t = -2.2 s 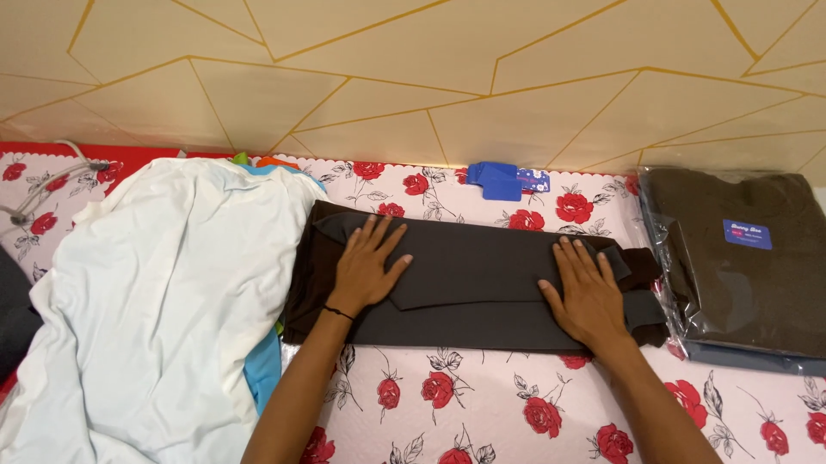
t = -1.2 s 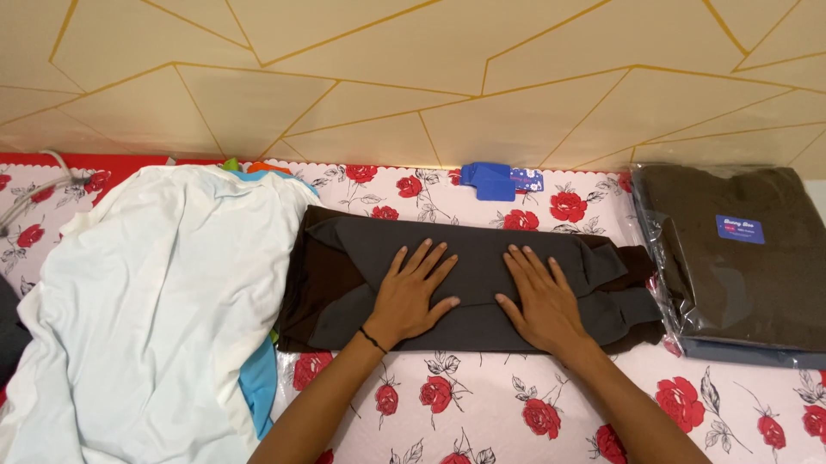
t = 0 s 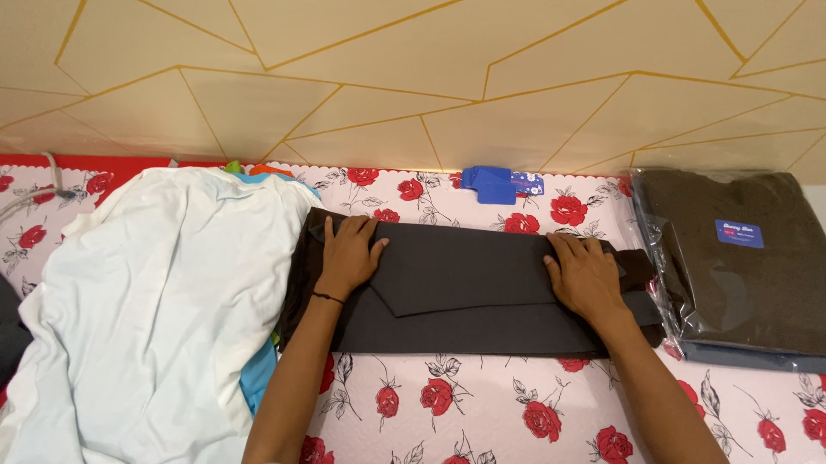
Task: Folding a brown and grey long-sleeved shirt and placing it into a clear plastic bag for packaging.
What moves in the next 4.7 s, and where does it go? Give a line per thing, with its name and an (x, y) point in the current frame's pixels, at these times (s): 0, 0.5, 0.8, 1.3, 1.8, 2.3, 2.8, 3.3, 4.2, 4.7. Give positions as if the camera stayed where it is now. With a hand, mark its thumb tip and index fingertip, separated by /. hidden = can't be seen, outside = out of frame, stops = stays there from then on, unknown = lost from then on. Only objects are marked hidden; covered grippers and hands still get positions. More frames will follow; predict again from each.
left hand: (387, 240)/(376, 219) (376, 221)/(377, 221) (368, 217)/(351, 216) (358, 209)/(339, 223) (350, 214)/(325, 220) (436, 257)/(435, 230) (425, 270)/(413, 235) (432, 268)/(416, 238) (610, 271)/(614, 242) (613, 261)/(622, 247)
right hand: (545, 259)/(549, 237) (553, 255)/(554, 238) (553, 255)/(554, 237) (554, 255)/(554, 237) (554, 257)/(557, 238) (508, 285)/(524, 248) (555, 301)/(572, 263) (619, 309)/(640, 275) (642, 342)/(665, 347) (641, 338)/(682, 335)

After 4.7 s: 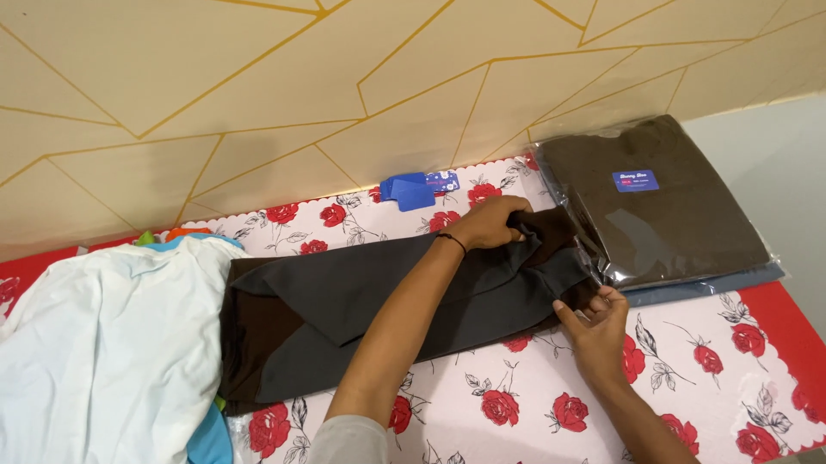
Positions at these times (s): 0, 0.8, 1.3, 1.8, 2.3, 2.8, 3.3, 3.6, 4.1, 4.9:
brown and grey long-sleeved shirt: (387, 309) (371, 310) (319, 308) (309, 294) (310, 311) (319, 316) stops
small blue label card: hidden hidden (425, 280) (425, 280) (425, 280) (425, 280) (437, 272) (409, 219) (405, 203) (394, 188)
left hand: (523, 239)/(528, 223) (404, 227)/(409, 215) (308, 251)/(323, 236) (246, 269)/(259, 255) (215, 283)/(241, 277) (319, 271)/(309, 246) (335, 269)/(315, 252) stops
right hand: (560, 305)/(595, 292) (460, 299)/(468, 263) (358, 319)/(358, 284) (273, 339)/(265, 306) (258, 393)/(231, 353) (400, 296)/(393, 284) (448, 278)/(444, 258) (420, 220)/(417, 211) (419, 220)/(414, 205) (411, 188)/(404, 178)

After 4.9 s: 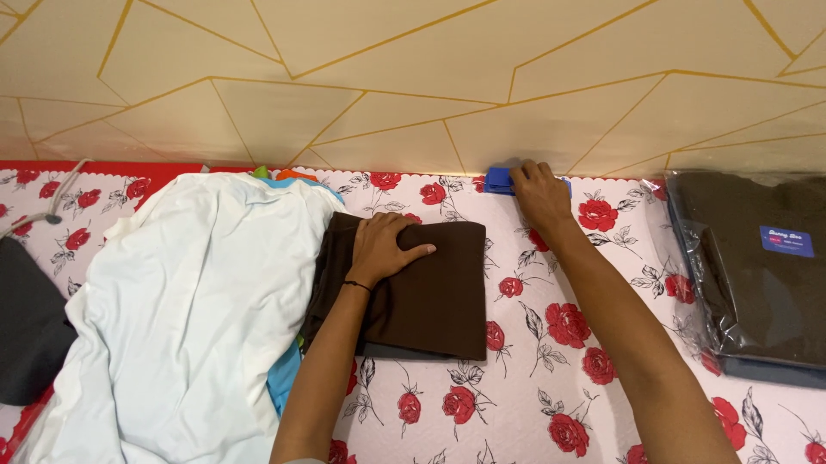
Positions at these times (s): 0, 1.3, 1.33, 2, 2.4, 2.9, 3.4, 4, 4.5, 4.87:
brown and grey long-sleeved shirt: (403, 289) (404, 289) (404, 288) (447, 288) (514, 305) stops
left hand: (435, 250)/(417, 226) (436, 249)/(418, 225) (436, 249)/(418, 225) (413, 222)/(417, 208) (473, 280)/(478, 262) (502, 304)/(478, 258) (455, 306)/(451, 270) (512, 274)/(500, 241) (457, 276)/(443, 244) (506, 316)/(505, 275)
right hand: (519, 186)/(516, 174) (480, 218)/(482, 201) (483, 219)/(486, 208) (506, 266)/(520, 264) (581, 288)/(603, 253) (533, 305)/(553, 263) (553, 308)/(575, 267) (537, 282)/(547, 245) (577, 298)/(597, 264) (518, 333)/(526, 286)

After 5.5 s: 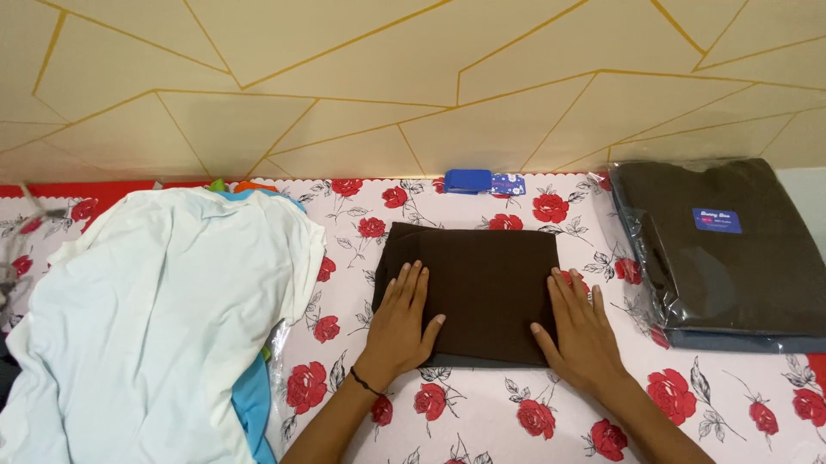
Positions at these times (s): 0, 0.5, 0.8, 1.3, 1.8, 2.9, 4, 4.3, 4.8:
brown and grey long-sleeved shirt: (472, 295) (472, 295) (472, 295) (472, 295) (472, 295) (468, 294) (444, 316) stops
left hand: (442, 314)/(426, 269) (466, 264)/(465, 234) (434, 266)/(432, 235) (470, 313)/(467, 270) (440, 334)/(443, 290) (407, 350)/(419, 343) (386, 227)/(390, 219) (398, 231)/(389, 212) (443, 399)/(475, 339)
right hand: (535, 325)/(550, 278) (484, 271)/(496, 233) (511, 272)/(525, 235) (486, 315)/(496, 269) (518, 341)/(528, 287) (551, 360)/(543, 340) (539, 263)/(537, 248) (532, 270)/(533, 258) (492, 265)/(492, 249)

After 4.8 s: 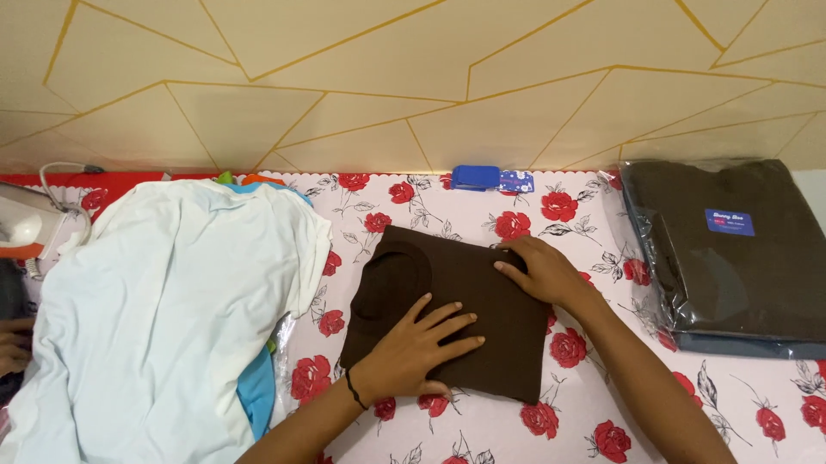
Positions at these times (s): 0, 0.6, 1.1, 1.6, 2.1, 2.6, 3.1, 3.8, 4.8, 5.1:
brown and grey long-sleeved shirt: (448, 312) (447, 290) stops
left hand: (446, 398)/(481, 340) (376, 285)/(411, 275) (390, 292)/(379, 311) (407, 295)/(397, 288) (401, 322)/(397, 327) (393, 351)/(401, 347) (391, 343)/(368, 352) (383, 288)/(390, 299) (398, 266)/(382, 250) (439, 274)/(433, 243)
right hand: (498, 265)/(499, 249) (508, 333)/(525, 333) (505, 308)/(518, 316) (499, 297)/(502, 278) (500, 323)/(497, 309) (512, 356)/(512, 337) (520, 369)/(519, 346) (517, 296)/(510, 297) (511, 261)/(520, 249) (464, 291)/(473, 253)

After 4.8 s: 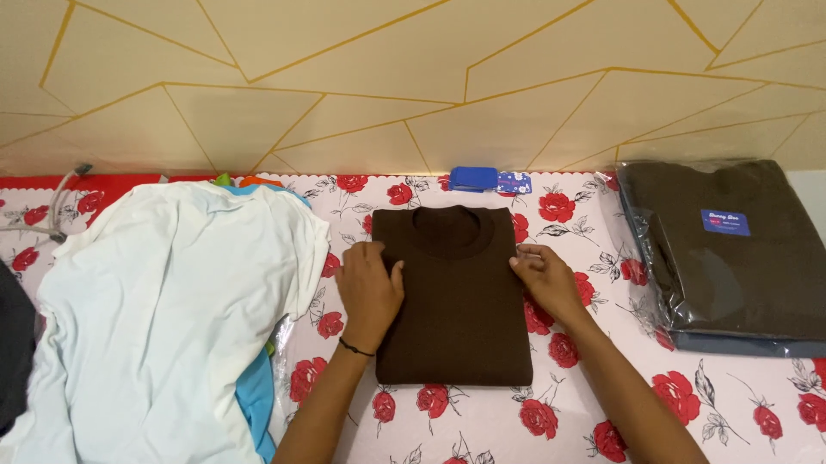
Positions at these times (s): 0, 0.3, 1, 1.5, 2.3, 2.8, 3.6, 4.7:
left hand: (398, 267)/(382, 251) (439, 275)/(433, 244) (425, 281)/(410, 247) (440, 288)/(422, 253) (448, 293)/(412, 251) (436, 264)/(416, 234) (444, 296)/(438, 261) (453, 376)/(426, 308)
right hand: (511, 262)/(520, 250) (464, 292)/(473, 254) (477, 271)/(480, 233) (477, 216)/(485, 187) (462, 230)/(487, 201) (454, 259)/(466, 227) (454, 308)/(463, 267) (470, 363)/(479, 306)

